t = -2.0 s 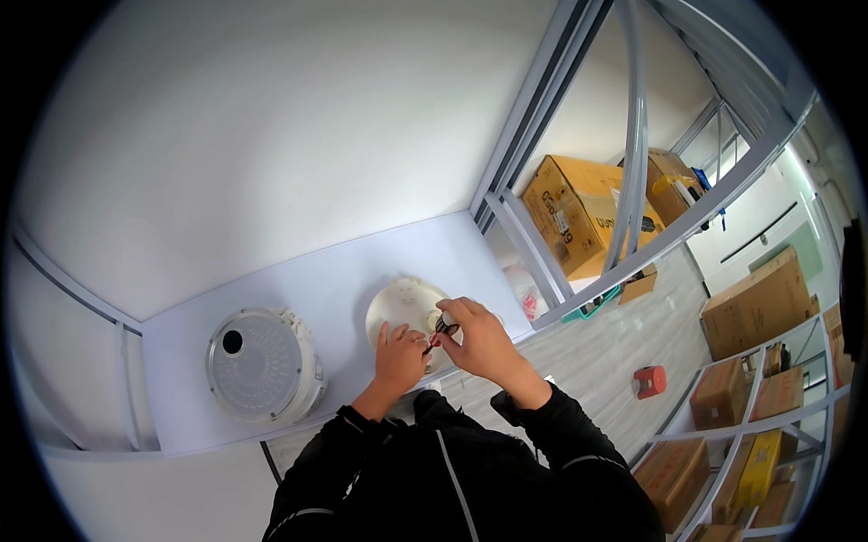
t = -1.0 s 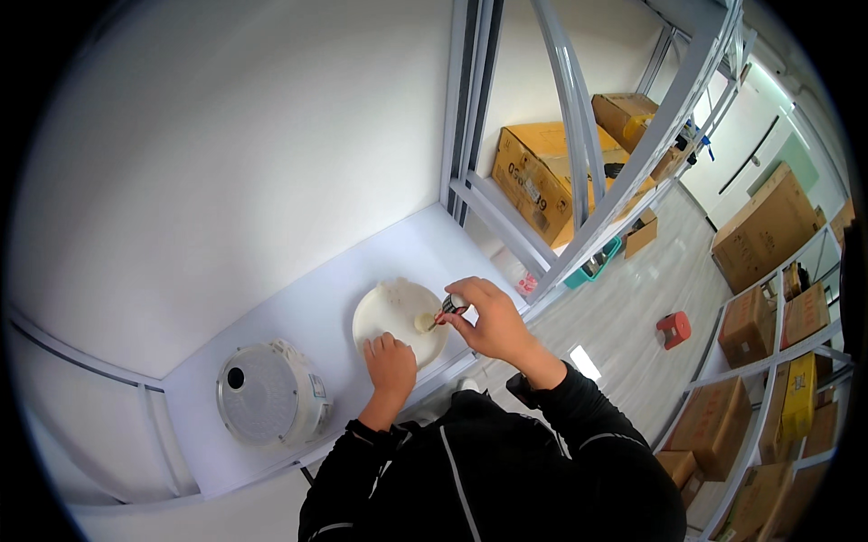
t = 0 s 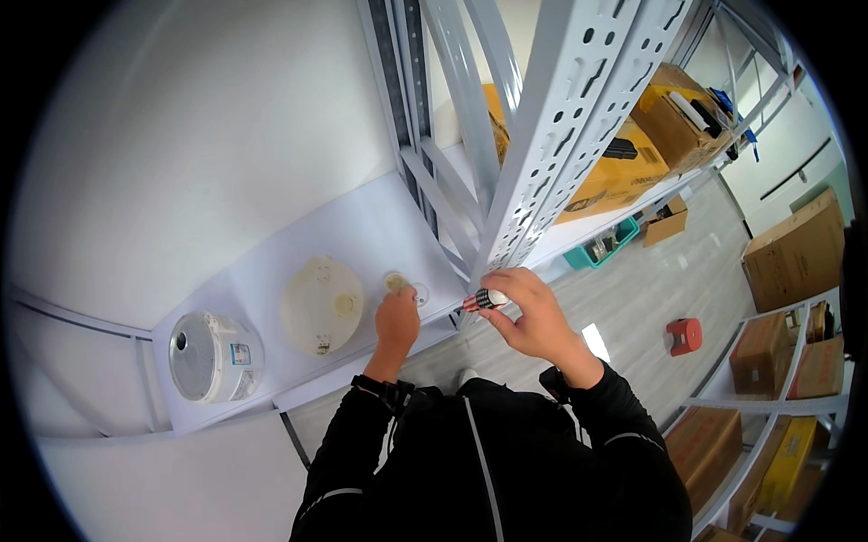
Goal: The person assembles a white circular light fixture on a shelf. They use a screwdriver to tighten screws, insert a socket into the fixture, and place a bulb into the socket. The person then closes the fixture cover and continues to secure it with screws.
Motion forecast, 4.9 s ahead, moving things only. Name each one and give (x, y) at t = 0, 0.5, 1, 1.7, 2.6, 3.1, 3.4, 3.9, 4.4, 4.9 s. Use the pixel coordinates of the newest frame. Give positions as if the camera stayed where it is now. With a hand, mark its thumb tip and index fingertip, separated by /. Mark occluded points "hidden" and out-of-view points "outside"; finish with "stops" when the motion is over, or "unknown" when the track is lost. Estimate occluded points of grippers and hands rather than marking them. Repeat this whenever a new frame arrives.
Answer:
stars-and-stripes screwdriver: (480, 301) (464, 308) (411, 325) (340, 320) (338, 307) (335, 303) (334, 304) (329, 310) stops
left hand: (413, 301)/(413, 296) (389, 313)/(387, 303) (355, 345)/(336, 326) (358, 349)/(343, 317) (368, 337)/(356, 308) (371, 341)/(358, 307) stops
right hand: (485, 311)/(485, 284) (470, 317)/(466, 289) (416, 332)/(406, 305) (347, 328)/(339, 301) (345, 318)/(342, 290) (342, 314)/(338, 286) (339, 314)/(337, 287) (340, 316)/(329, 298) (352, 313)/(343, 296) (339, 312)/(335, 295)

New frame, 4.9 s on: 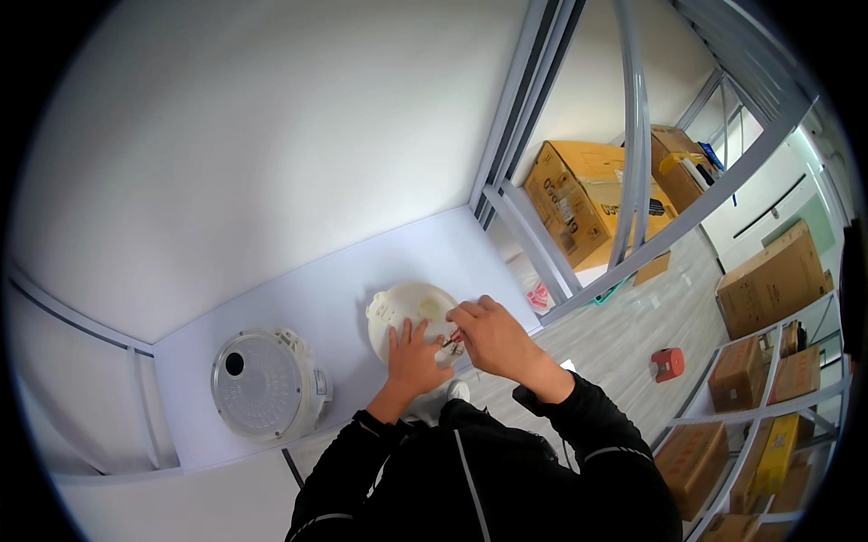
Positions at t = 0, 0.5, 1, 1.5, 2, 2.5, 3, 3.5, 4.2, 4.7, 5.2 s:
stars-and-stripes screwdriver: (457, 336) (457, 340) (458, 342) (454, 339) (457, 332) (465, 330) (499, 329) (594, 326) (615, 325) (596, 331) (558, 334)
left hand: (449, 368)/(441, 338) (445, 361)/(443, 343) (445, 359)/(446, 342) (443, 355)/(441, 341) (439, 357)/(436, 342) (433, 357)/(425, 346) (443, 342)/(435, 336) (494, 339)/(494, 333) (492, 326)/(492, 318) (462, 351)/(452, 333) (419, 369)/(423, 341)
right hand: (463, 334)/(461, 317) (451, 341)/(451, 317) (451, 345)/(449, 320) (456, 343)/(449, 319) (453, 346)/(448, 316) (462, 341)/(463, 317) (497, 339)/(504, 316) (592, 335)/(601, 315) (615, 333)/(622, 316) (593, 337)/(602, 314) (553, 325)/(554, 306)

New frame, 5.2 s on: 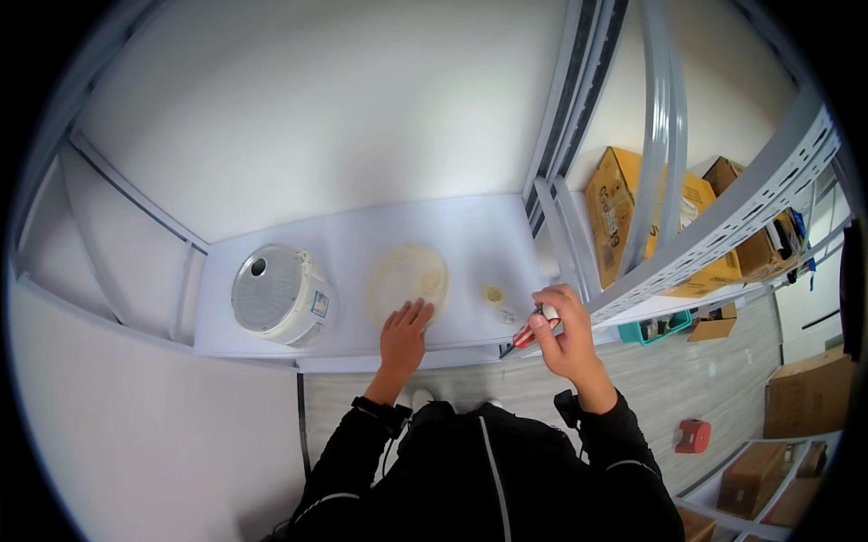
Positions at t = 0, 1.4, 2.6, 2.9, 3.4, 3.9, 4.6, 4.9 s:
stars-and-stripes screwdriver: (532, 328) (501, 432) (573, 489) (556, 468) (516, 418) (470, 351) (470, 322) (475, 310)
round white plastic cover: (408, 287) (479, 418) (504, 451) (486, 442) (437, 394) (411, 324) (412, 299) (412, 292)
curved white plastic handle: hidden (487, 413) (592, 465) (567, 445) (504, 400) (471, 324) (472, 297) (466, 288)
left hand: (419, 330)/(430, 306) (462, 421)/(460, 397) (479, 471)/(498, 473) (471, 466)/(487, 464) (432, 425)/(446, 423) (407, 355)/(419, 355) (413, 345)/(421, 333) (415, 346)/(424, 328)
right hand: (531, 318)/(535, 297) (477, 430)/(496, 407) (567, 482)/(570, 482) (549, 464)/(548, 463) (503, 420)/(503, 414) (459, 350)/(465, 348) (465, 320)/(467, 319) (468, 309)/(470, 306)

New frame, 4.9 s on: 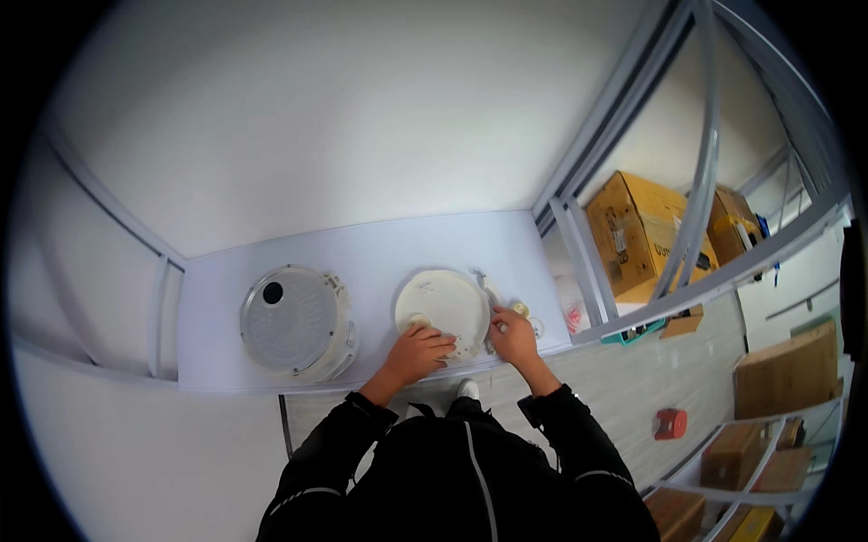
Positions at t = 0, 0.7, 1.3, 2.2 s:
stars-and-stripes screwdriver: (500, 327) (536, 334) (518, 394) (446, 385)
left hand: (443, 367)/(453, 349) (456, 362)/(465, 346) (465, 415)/(469, 403) (371, 389)/(364, 378)
right hand: (493, 326)/(495, 323) (526, 334)/(530, 307) (528, 401)/(543, 362) (442, 394)/(481, 350)

